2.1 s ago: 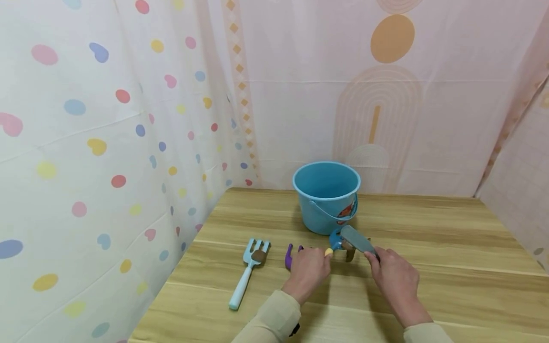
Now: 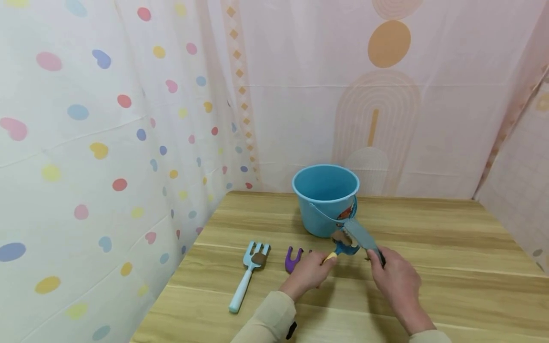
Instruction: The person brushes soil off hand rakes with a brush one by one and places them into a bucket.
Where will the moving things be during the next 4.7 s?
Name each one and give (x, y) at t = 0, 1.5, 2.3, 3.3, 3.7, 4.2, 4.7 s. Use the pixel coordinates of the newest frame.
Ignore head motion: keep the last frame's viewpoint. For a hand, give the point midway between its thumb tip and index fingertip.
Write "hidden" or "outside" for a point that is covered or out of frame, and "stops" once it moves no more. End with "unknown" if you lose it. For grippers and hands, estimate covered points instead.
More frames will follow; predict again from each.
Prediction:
gray-blue brush: (369, 243) (358, 245) (360, 247) (364, 255) (367, 254) (373, 251) (356, 254)
right hand: (355, 254) (349, 254) (351, 256) (354, 256) (356, 260) (361, 259) (349, 265)

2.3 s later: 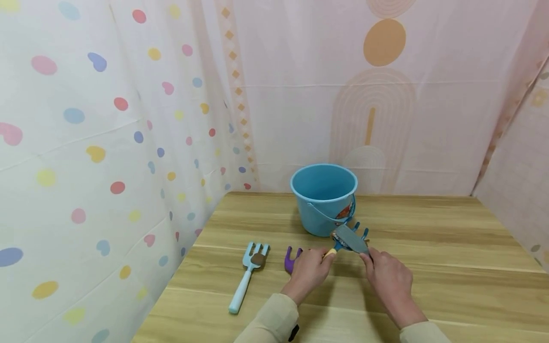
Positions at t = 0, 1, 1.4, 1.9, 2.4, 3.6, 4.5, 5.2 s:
blue hand rake with yellow handle: (337, 248) (336, 250) (337, 253) (338, 254) (340, 255) stops
gray-blue brush: (359, 246) (363, 254) (366, 252) (372, 250) (355, 253) (368, 243) (362, 249) (368, 247)

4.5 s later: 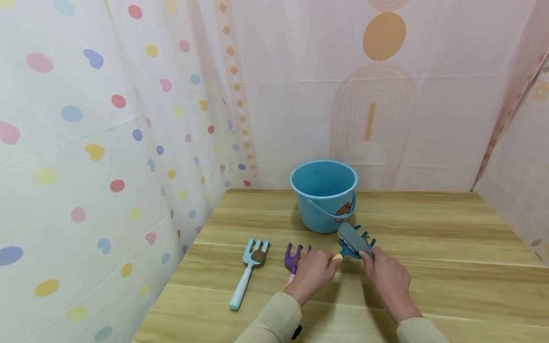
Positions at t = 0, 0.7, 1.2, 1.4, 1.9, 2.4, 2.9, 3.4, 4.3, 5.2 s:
gray-blue brush: (362, 246) (368, 243) (360, 250) (360, 249) (368, 244) (359, 250) (367, 246) (373, 241) (371, 245) (367, 245)

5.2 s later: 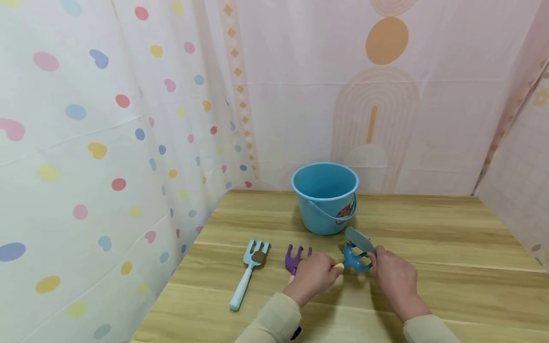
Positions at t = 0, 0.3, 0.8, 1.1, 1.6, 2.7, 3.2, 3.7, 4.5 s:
blue hand rake with yellow handle: (347, 263) (346, 263) (341, 257) (338, 253) (339, 251) (331, 246) (329, 243) (328, 236) (305, 165)
gray-blue brush: (368, 247) (370, 245) (376, 243) (381, 241) (382, 237) (385, 239) (365, 247) (384, 248) (411, 246)
left hand: (324, 272) (325, 271) (316, 265) (313, 263) (316, 262) (304, 250) (300, 243) (301, 238) (282, 175)
right hand: (361, 256) (361, 254) (366, 252) (371, 248) (368, 247) (371, 247) (355, 258) (373, 259) (397, 257)

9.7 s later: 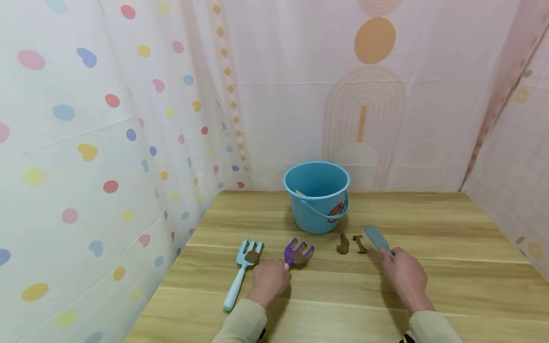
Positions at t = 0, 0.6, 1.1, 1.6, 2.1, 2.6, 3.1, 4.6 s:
purple hand rake with pink handle: (287, 266) (297, 257) (306, 254) (312, 251) (316, 254) stops
gray-blue brush: (383, 247) (378, 235) (365, 235) (351, 243) (346, 249) (353, 246) (344, 249) (345, 248)
left hand: (272, 271) (282, 264) (290, 258) (296, 257) (297, 259) stops
right hand: (372, 258) (366, 246) (353, 240) (340, 249) (335, 252) (339, 249) (334, 257) (336, 250)

